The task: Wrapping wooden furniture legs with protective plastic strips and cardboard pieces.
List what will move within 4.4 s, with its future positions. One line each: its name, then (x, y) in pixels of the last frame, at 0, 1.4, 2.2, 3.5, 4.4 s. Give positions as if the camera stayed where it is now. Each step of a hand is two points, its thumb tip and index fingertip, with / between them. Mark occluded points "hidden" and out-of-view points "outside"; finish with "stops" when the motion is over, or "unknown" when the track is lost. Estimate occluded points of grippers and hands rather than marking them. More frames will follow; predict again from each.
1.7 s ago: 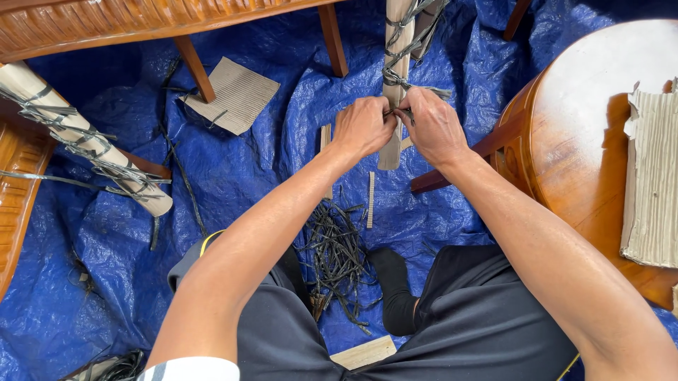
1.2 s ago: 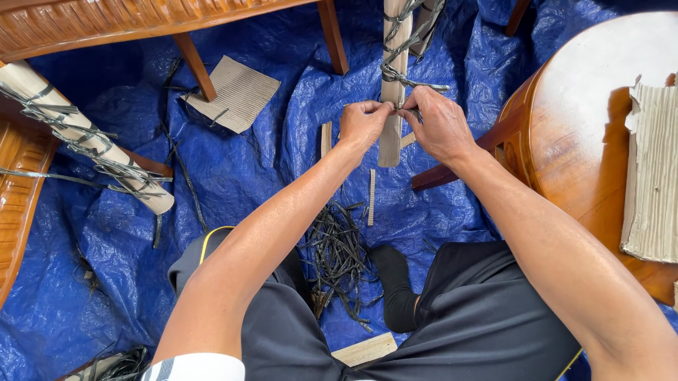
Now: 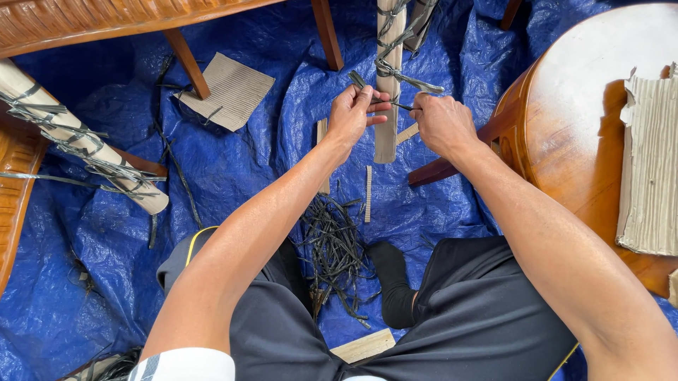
left hand: (369, 86)/(381, 95) (368, 84)/(370, 94) (391, 102)/(393, 111) (389, 102)/(383, 104) (391, 106)/(386, 102)
right hand: (412, 112)/(419, 114) (415, 108)/(413, 106) (399, 106)/(397, 115) (397, 112)/(392, 118) (394, 103)/(390, 108)

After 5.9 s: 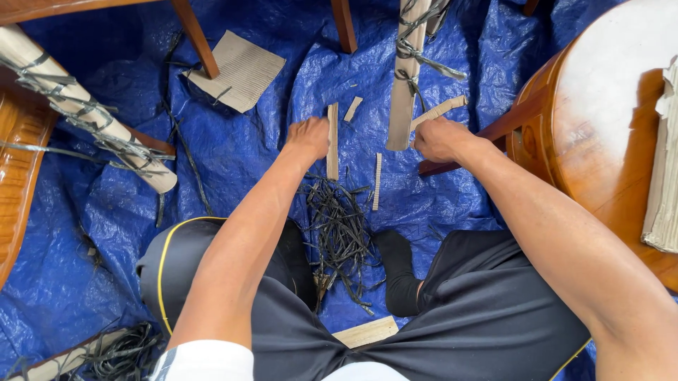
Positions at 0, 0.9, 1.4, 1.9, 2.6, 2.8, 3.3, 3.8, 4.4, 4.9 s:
black plastic strip: hidden hidden hidden hidden (344, 182) (368, 190) (402, 159) (408, 117) (417, 109) (411, 69)
left hand: (326, 139)/(324, 128) (339, 197)/(340, 190) (359, 190)/(347, 183) (360, 198)/(350, 189) (348, 178)/(343, 173) (368, 171)/(368, 166) (386, 145)/(383, 147) (348, 103)/(347, 104) (337, 94)/(333, 99) (346, 58)/(349, 53)
right hand: (414, 144)/(426, 146) (406, 142)/(414, 143) (406, 143)/(415, 143) (406, 144)/(414, 145) (405, 144)/(412, 143) (398, 148)/(403, 142) (388, 146)/(390, 142) (401, 119)/(402, 127) (425, 108)/(427, 123) (409, 71)/(398, 85)

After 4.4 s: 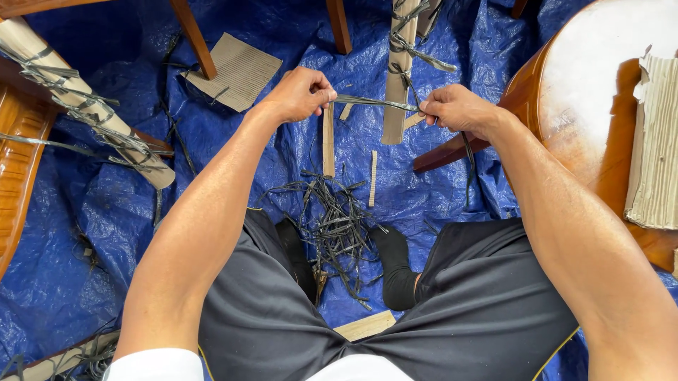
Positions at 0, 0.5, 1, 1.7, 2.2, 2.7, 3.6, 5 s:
black plastic strip: (413, 108) (406, 67) (404, 112) (411, 121) (454, 136) (426, 119) (416, 101) (384, 110)
left hand: (335, 93)/(331, 97) (343, 56)/(346, 51) (369, 76)/(369, 67) (359, 81)/(363, 77) (375, 105)/(377, 90) (391, 100)/(390, 73) (380, 98)/(378, 103) (384, 135)/(381, 140)
right hand: (420, 107)/(423, 121) (404, 69)/(393, 83) (377, 89)/(376, 104) (395, 99)/(392, 115) (447, 104)/(447, 117) (416, 88)/(418, 87) (414, 97)/(415, 98) (392, 114)/(393, 111)

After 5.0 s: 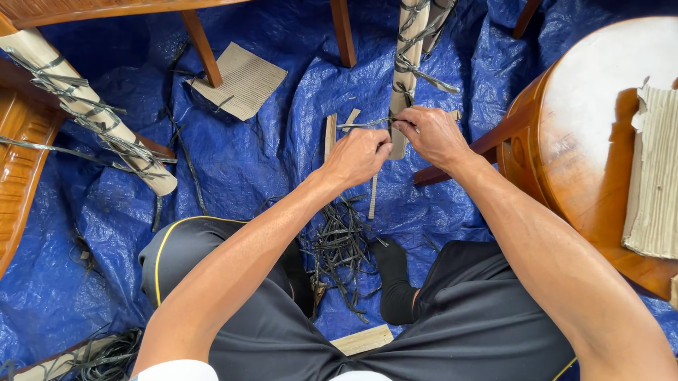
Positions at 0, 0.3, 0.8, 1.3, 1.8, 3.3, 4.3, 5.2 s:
black plastic strip: (388, 121) (397, 131) (396, 128) (403, 124) (403, 117) (393, 113) (393, 112) (400, 105)
left hand: (388, 145)/(385, 149) (408, 137)/(400, 145) (380, 118)/(395, 108) (399, 113)/(398, 131) (394, 114)/(394, 125) (374, 105)/(382, 107) (397, 115)/(395, 111) (394, 116)/(396, 109)
right hand: (396, 125)/(397, 122) (400, 128)/(391, 115) (401, 138)/(394, 134) (405, 125)/(411, 119) (413, 117)/(418, 116) (414, 112)/(417, 123) (399, 118)/(398, 115) (402, 100)/(408, 99)

